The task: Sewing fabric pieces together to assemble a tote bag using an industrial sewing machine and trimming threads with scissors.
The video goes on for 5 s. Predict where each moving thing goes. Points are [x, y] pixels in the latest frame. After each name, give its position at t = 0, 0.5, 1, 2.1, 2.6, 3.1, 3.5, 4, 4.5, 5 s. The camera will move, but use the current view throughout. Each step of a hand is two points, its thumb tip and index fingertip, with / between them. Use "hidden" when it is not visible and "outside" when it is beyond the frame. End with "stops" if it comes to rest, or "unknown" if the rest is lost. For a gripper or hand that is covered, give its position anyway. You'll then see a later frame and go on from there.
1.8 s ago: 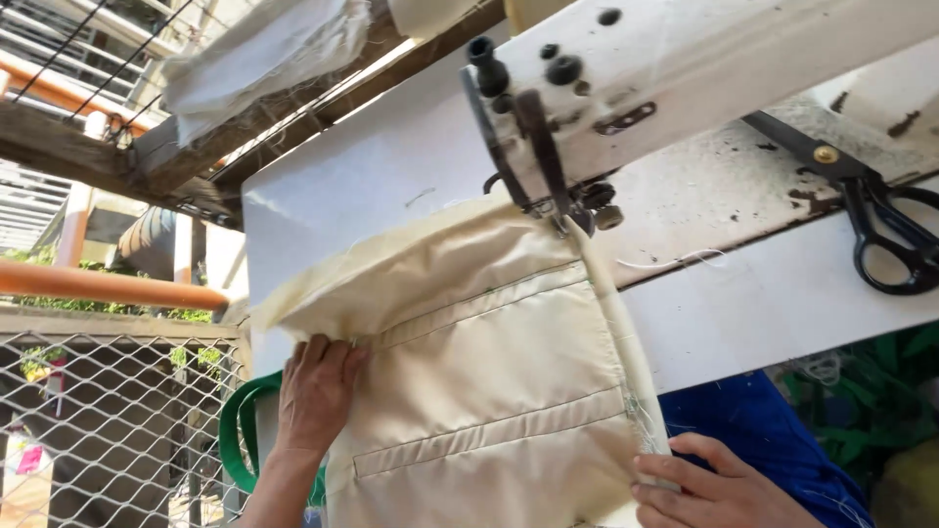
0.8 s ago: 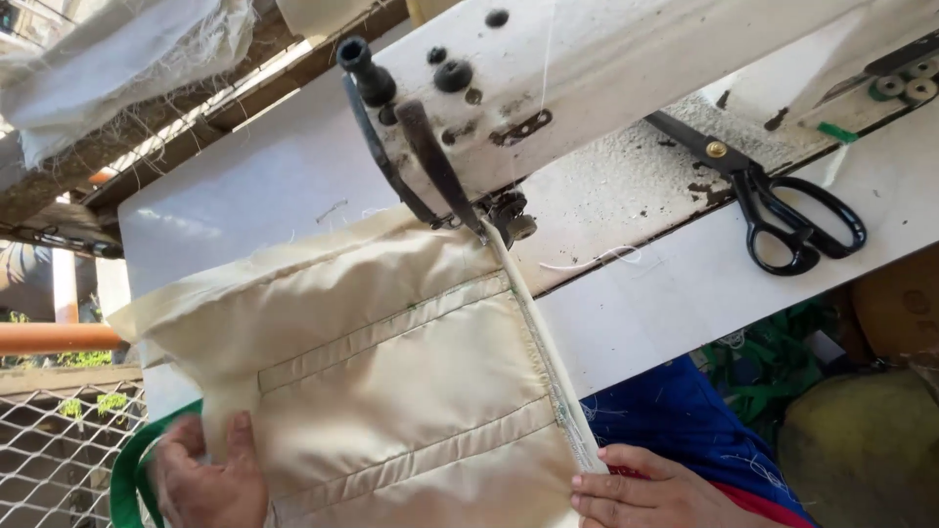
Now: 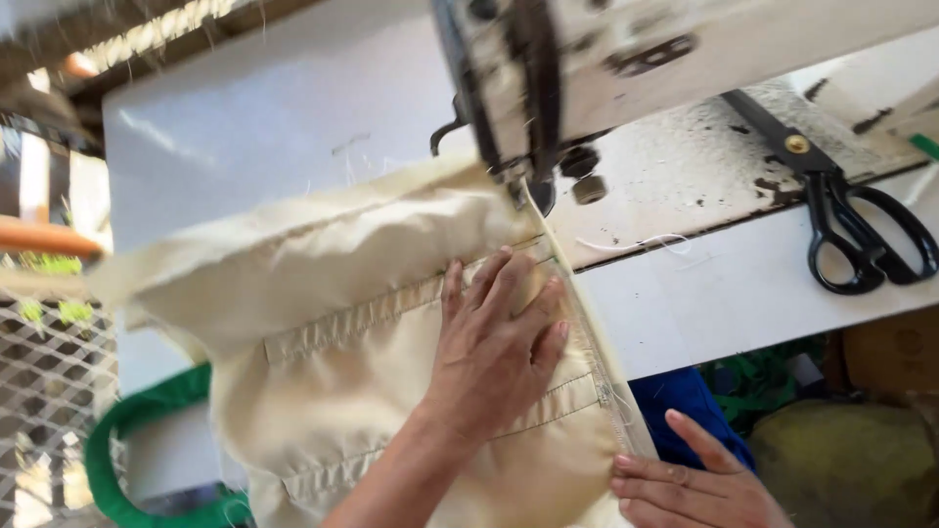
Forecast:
cream tote bag with green handles: [396, 367] [387, 354] [381, 338] [373, 295] [399, 272] [383, 279] [371, 286] [355, 292] [354, 305] [346, 318]
left hand: [561, 328]/[557, 291] [555, 322]/[556, 292] [544, 311]/[547, 276] [502, 347]/[504, 330] unknown

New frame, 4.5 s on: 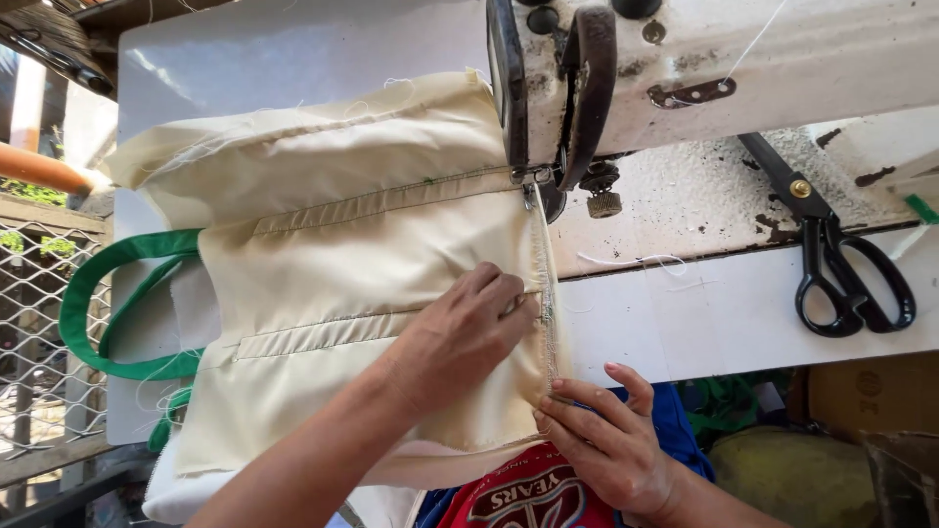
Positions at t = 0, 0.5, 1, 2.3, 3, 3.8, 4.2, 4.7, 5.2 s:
cream tote bag with green handles: [359, 264] [349, 276] [345, 240] [340, 182] [343, 145] [355, 210] [370, 195] [340, 199] [358, 208]
left hand: [506, 319]/[522, 307] [519, 348]/[537, 316] [510, 297]/[524, 273] [516, 217]/[527, 201] [514, 198]/[520, 185] [273, 360]/[295, 319] [117, 417]/[128, 396] [251, 312]/[244, 295] [536, 294]/[552, 260]
right hand: [544, 424]/[539, 425] [585, 445]/[560, 416] [560, 380]/[551, 369] [559, 284]/[548, 274] [557, 263]/[542, 245] [563, 286]/[529, 277] [536, 262]/[532, 274] [549, 277]/[533, 275] [567, 269]/[552, 263]

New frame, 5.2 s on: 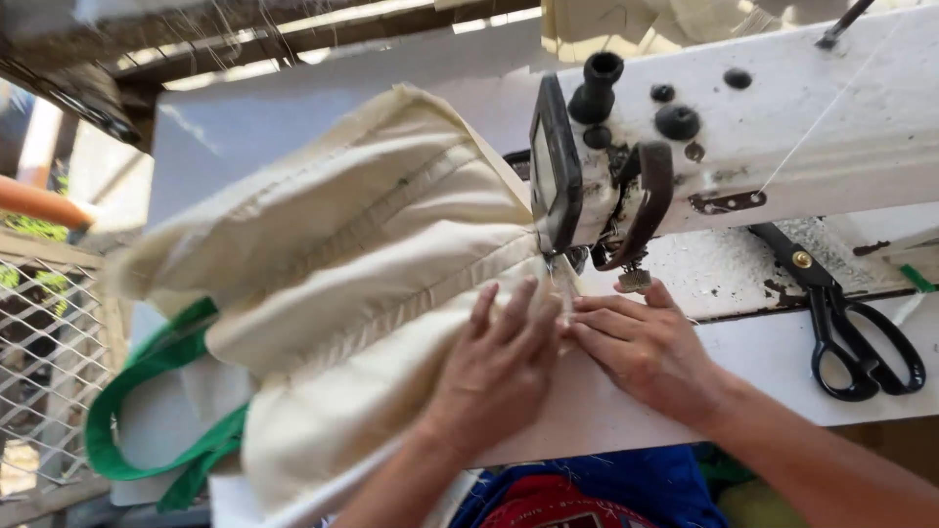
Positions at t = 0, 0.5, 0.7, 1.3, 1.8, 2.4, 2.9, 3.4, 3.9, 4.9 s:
cream tote bag with green handles: [374, 271] [370, 263] [371, 264] [364, 256] [365, 261] [366, 247] [371, 244] [373, 251] [385, 257] [399, 252]
left hand: [545, 356]/[559, 322] [538, 351]/[548, 317] [538, 342]/[547, 307] [502, 377]/[510, 373] [550, 323]/[546, 312] [552, 321]/[550, 310] [549, 298]/[545, 308] [548, 285]/[520, 318] [529, 272]/[501, 300] [552, 318]/[558, 310]
right hand: [574, 331]/[559, 325] [569, 326]/[558, 317] [573, 315]/[557, 308] [565, 296]/[565, 294] [587, 305]/[562, 305] [587, 333]/[567, 329] [577, 353]/[570, 326] [582, 359]/[571, 334] [589, 349]/[585, 326] [602, 338]/[590, 336]

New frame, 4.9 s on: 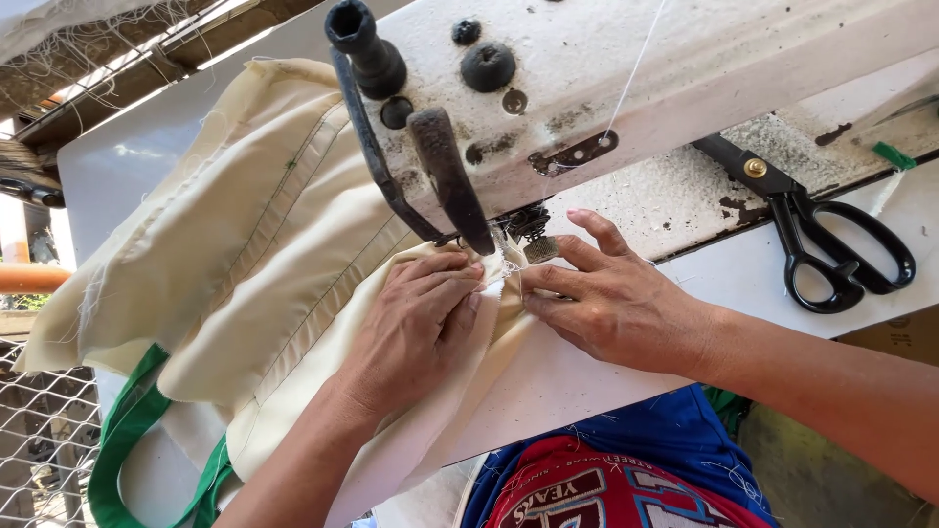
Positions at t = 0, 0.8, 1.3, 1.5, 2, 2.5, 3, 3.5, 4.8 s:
cream tote bag with green handles: [293, 264] [283, 267] [278, 268] [281, 270] [279, 269] [264, 269] [267, 264] [269, 267] [244, 307]
left hand: [478, 292]/[486, 281] [488, 277]/[477, 292] [468, 262]/[468, 269] [457, 262]/[471, 264] [476, 276]/[486, 280] [476, 290]/[480, 277] [473, 285]/[479, 263] [459, 259]/[473, 242] [269, 433]/[272, 430]
right hand: [540, 298]/[527, 299] [531, 310]/[501, 295] [513, 322]/[508, 307] [518, 288]/[502, 287] [518, 287]/[492, 282] [518, 295]/[498, 293] [507, 288]/[492, 277] [504, 272]/[478, 255] [478, 321]/[457, 317]

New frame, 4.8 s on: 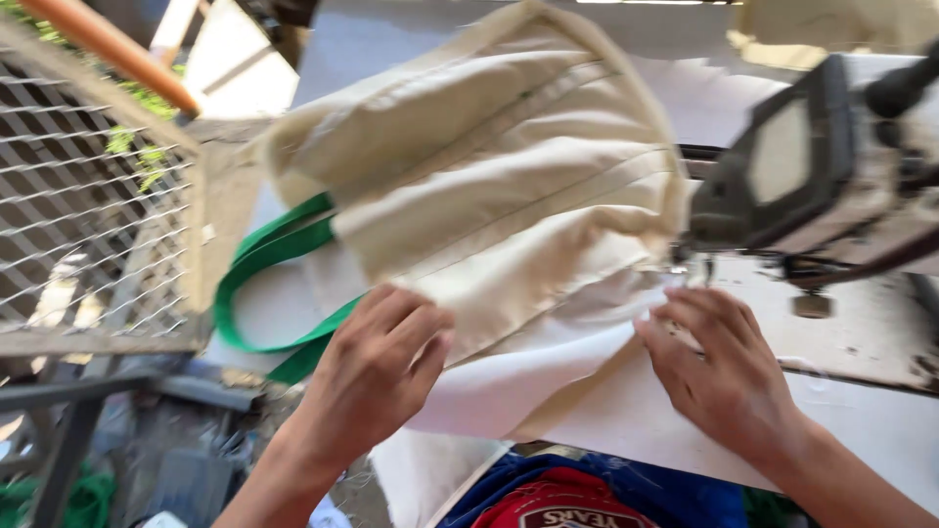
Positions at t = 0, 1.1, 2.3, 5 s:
cream tote bag with green handles: [477, 213] [445, 227] [437, 244] hidden
left hand: [454, 327]/[456, 326] [383, 335]/[395, 337] [377, 379]/[394, 382] unknown
right hand: [648, 337]/[636, 323] [467, 431]/[446, 421] [418, 443]/[420, 450] unknown

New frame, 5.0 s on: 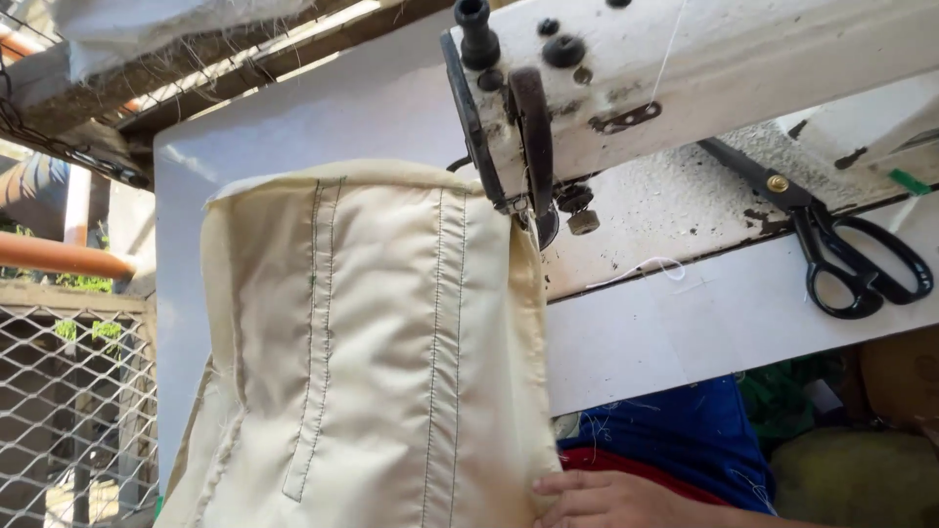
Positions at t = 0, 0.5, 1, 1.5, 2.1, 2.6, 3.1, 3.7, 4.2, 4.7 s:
cream tote bag with green handles: hidden [381, 380] [369, 395] [379, 388] [381, 376] [379, 373] [377, 366] [367, 346] [382, 357] [358, 349]

